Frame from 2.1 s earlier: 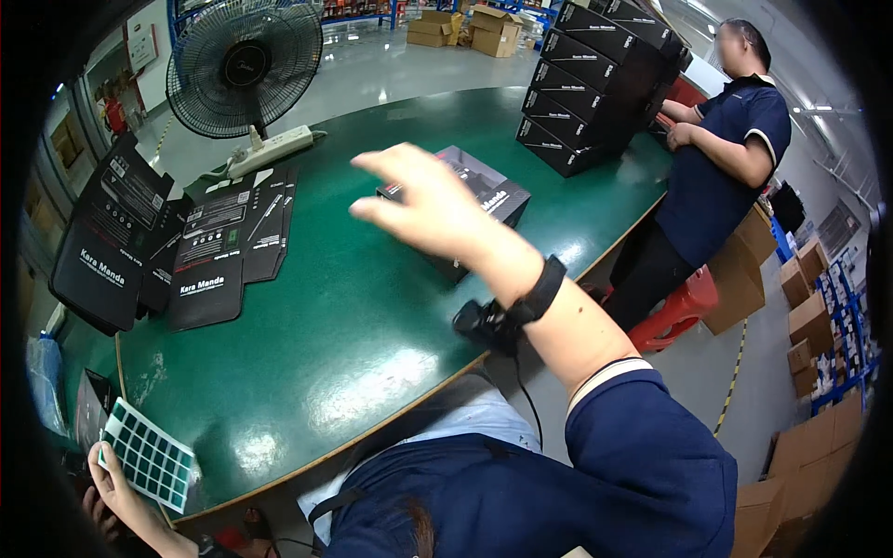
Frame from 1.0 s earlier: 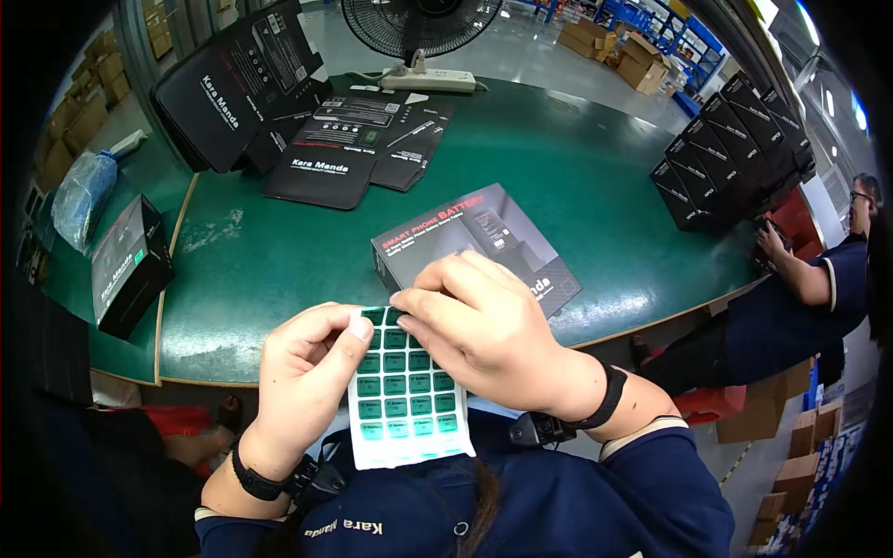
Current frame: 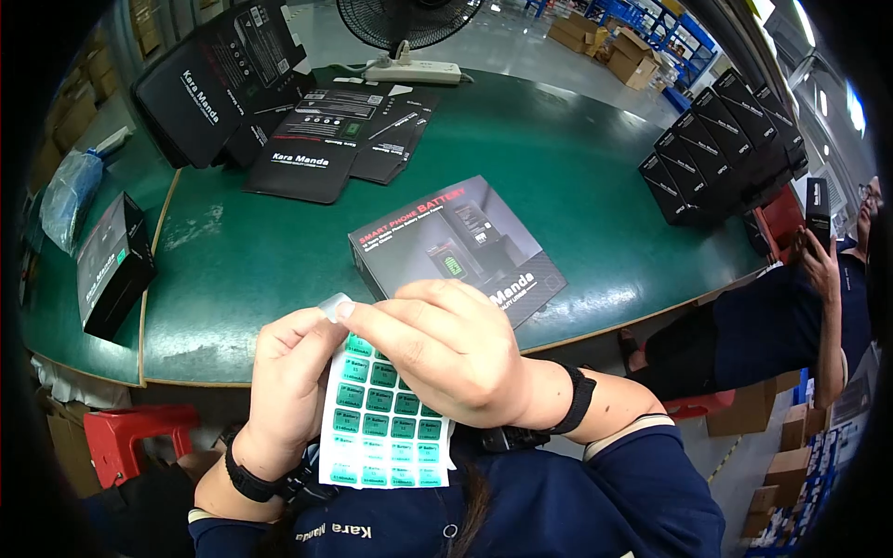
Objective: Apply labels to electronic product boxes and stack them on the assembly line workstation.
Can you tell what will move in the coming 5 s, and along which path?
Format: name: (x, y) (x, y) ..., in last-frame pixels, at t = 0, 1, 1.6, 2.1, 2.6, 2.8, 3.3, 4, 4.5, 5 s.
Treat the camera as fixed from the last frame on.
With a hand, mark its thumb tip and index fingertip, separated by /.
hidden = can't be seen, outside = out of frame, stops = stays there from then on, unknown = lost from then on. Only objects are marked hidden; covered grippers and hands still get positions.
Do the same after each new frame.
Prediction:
sheet of green labels: (386, 416) (311, 351) (314, 354) (313, 351) (270, 403) (202, 407) (146, 334) hidden (129, 412) (257, 415)
black battery box: (455, 255) (401, 265) (396, 264) (400, 264) (311, 310) (190, 299) (127, 300) stops
black battery box: hidden hidden hidden hidden hidden hidden hidden hidden (376, 396) (361, 361)
small green label: hidden hidden (455, 342) (453, 339) (388, 390) hidden hidden hidden hidden hidden
small green label: (333, 307) (479, 262) (456, 312) (456, 226) hidden hidden hidden hidden (725, 340) (469, 451)
left hand: (336, 316)/(364, 328) (250, 261)/(278, 285) (252, 264)/(277, 289) (255, 259)/(284, 284) (190, 345)/(220, 361) (127, 388)/(154, 386) (78, 315)/(93, 303) unknown
right hand: (392, 329)/(358, 300) (498, 309)/(492, 257) (462, 339)/(463, 300) (473, 348)/(453, 248) (384, 375)/(427, 249) (246, 368)/(275, 248) (301, 413)/(266, 308) unknown

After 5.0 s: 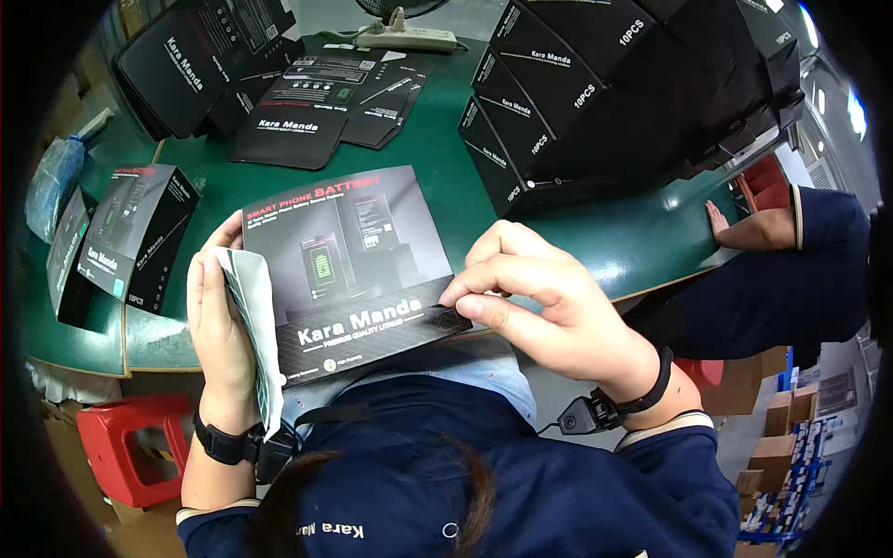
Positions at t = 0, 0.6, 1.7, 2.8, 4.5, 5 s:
sheet of green labels: (254, 332) (247, 341) (244, 348) (239, 347) (55, 153) outside
black battery box: (346, 272) (348, 278) (346, 279) (348, 280) hidden (98, 218)
black battery box: (691, 25) (691, 25) (691, 25) (691, 25) (691, 25) (660, 2)
small green label: (444, 307) (458, 323) (461, 327) (459, 326) hidden hidden
right hand: (467, 318)/(458, 302) (461, 309)/(465, 309) (462, 318)/(470, 312) (471, 300)/(465, 239) (593, 89)/outside (728, 31)/(712, 64)

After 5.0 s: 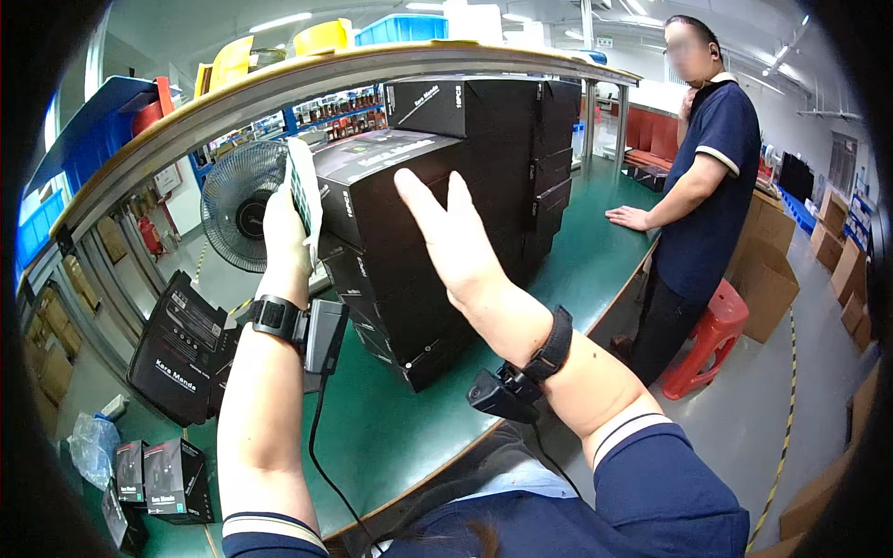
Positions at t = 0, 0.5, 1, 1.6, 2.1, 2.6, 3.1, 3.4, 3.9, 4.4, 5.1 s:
sheet of green labels: (303, 195) (194, 388) (234, 463) (253, 480) (275, 483) (284, 477) (285, 473) (283, 483) (297, 490) (295, 481) (303, 487)
black battery box: (380, 188) (289, 299) (309, 435) (230, 416) stops
black battery box: (391, 265) (380, 349) (348, 491) hidden hidden hidden hidden hidden hidden hidden hidden
small green label: hidden hidden hidden (265, 423) (264, 424) (270, 417) (226, 388) (237, 380) (246, 377) (268, 378) (289, 394)
left hand: (283, 182)/(306, 176) (172, 354)/(194, 320) (214, 438)/(230, 422) (206, 442)/(212, 430) (237, 449)/(239, 448) (241, 446)/(245, 446) (241, 441)/(237, 424) (275, 481)/(240, 430) (271, 473)/(255, 444) (281, 473)/(260, 448) (266, 468)/(259, 462)
right hand: (400, 189)/(452, 179) (315, 435)/(396, 302) (419, 526)/(403, 498) (253, 446)/(222, 388) (278, 419)/(267, 411) (297, 418)/(267, 406) (291, 439)/(234, 389) (299, 449)/(240, 378) (297, 449)/(252, 370) (302, 441)/(271, 372) (307, 434)/(286, 383)

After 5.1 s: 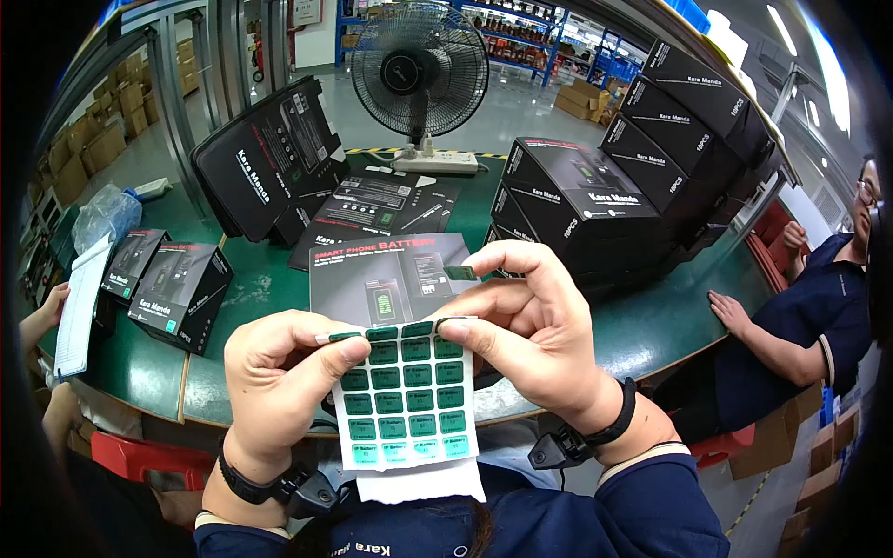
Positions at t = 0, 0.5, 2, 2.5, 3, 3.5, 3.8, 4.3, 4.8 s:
sheet of green labels: (406, 398) (415, 389) (390, 446) (390, 445) (391, 444) (391, 444) (391, 445) (395, 445) (243, 400)
black battery box: (388, 289) (388, 289) (419, 311) (416, 311) (417, 310) (417, 309) (416, 309) (414, 311) (259, 306)
small green label: (460, 273) (424, 224) (464, 291) (458, 292) (459, 290) (459, 292) (458, 294) (494, 258) (487, 293)
left hand: (358, 349)/(351, 336) (368, 326)/(362, 331) (371, 402)/(358, 395) (370, 401)/(357, 395) (370, 402)/(357, 394) (368, 404)/(359, 395) (368, 404)/(359, 395) (371, 404)/(361, 394) (200, 356)/(205, 360)
right hand: (455, 334)/(463, 258) (446, 321)/(445, 233) (503, 349)/(476, 291) (497, 346)/(470, 293) (501, 343)/(474, 289) (499, 344)/(466, 290) (500, 348)/(466, 292) (487, 347)/(504, 262) (297, 373)/(287, 264)

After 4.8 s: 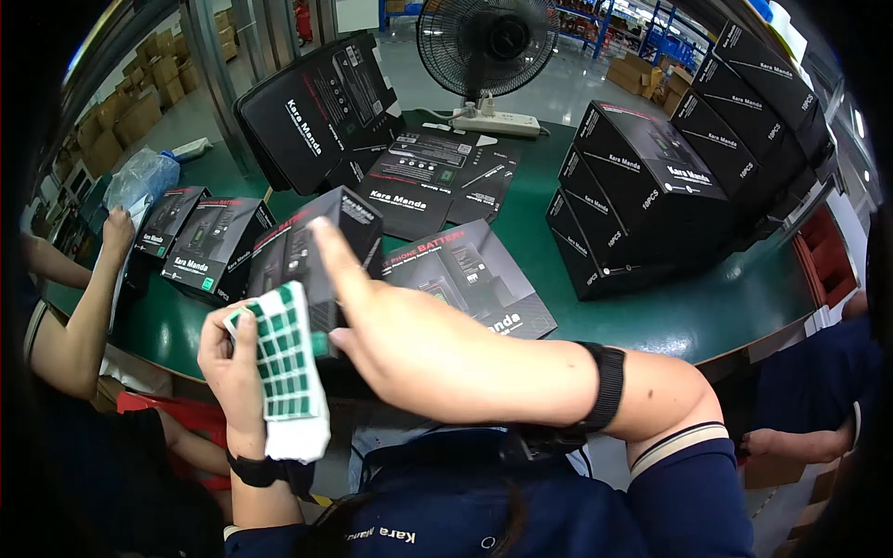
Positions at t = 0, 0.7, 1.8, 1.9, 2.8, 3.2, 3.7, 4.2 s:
sheet of green labels: (285, 363) (330, 343) (406, 414) (407, 415) (407, 401) (357, 405) (152, 339) (516, 211)
black battery box: (310, 262) (311, 294) stops
black battery box: (467, 279) (467, 279) (467, 279) (467, 279) (453, 297) (385, 261) (229, 262) (229, 262)
small green label: (561, 260) (545, 314) (540, 327) (540, 328) (530, 331) hidden hidden hidden
left hand: (239, 317)/(245, 321) (272, 316)/(276, 312) (379, 341)/(378, 344) (379, 341)/(379, 344) (369, 343)/(374, 342) (288, 348)/(301, 340) (103, 294)/(122, 251) (508, 131)/(541, 132)
right hand: (350, 337)/(346, 216) (557, 308)/(554, 304) (538, 318)/(541, 315) (538, 318)/(541, 315) (509, 298)/(513, 263) (468, 314)/(478, 250) (541, 271)/(573, 201) (640, 223)/(682, 209)

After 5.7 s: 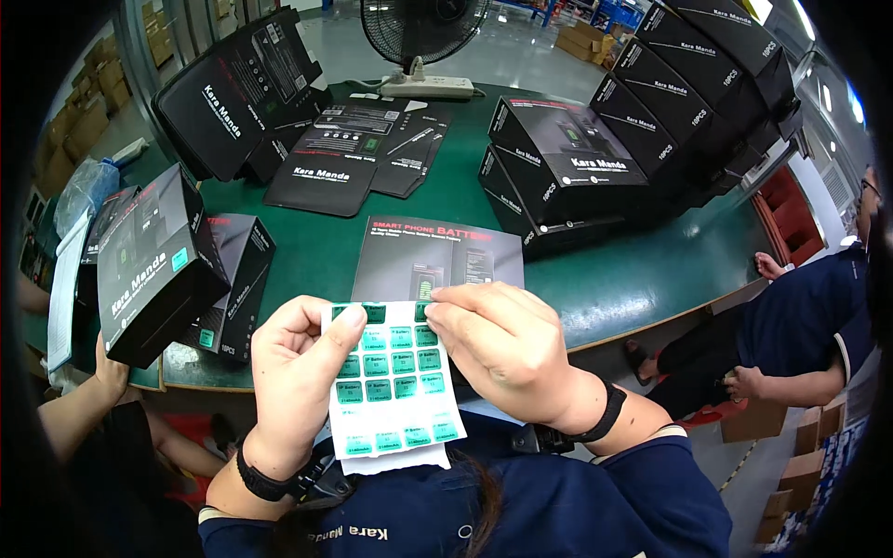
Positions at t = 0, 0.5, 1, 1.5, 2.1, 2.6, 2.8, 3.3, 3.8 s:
sheet of green labels: (392, 381) (397, 365) (400, 384) (396, 417) (394, 425) (395, 424) (396, 424) (395, 422) (368, 429)
black battery box: (441, 268) (441, 268) (441, 268) (437, 300) (435, 302) (434, 301) (434, 301) (437, 299) (379, 239)
small green label: (424, 311) hidden hidden hidden (497, 317) (497, 321) (494, 317) (570, 240) (531, 198)
small green label: hidden hidden (389, 299) (472, 297) (509, 372) (508, 372) (507, 372) (509, 369) (500, 332)
left hand: (352, 313)/(347, 324) (365, 302)/(361, 315) (376, 309)/(388, 306) (379, 371)/(373, 377) (381, 378)/(370, 385) (381, 376)/(373, 384) (381, 376)/(373, 384) (372, 371)/(366, 376) (309, 375)/(312, 373)
right hand: (439, 323)/(435, 301) (451, 316)/(447, 301) (417, 309)/(393, 245) (499, 303)/(501, 227) (521, 356)/(506, 317) (524, 357)/(507, 323) (520, 359)/(508, 322) (515, 348)/(573, 256) (450, 357)/(524, 210)

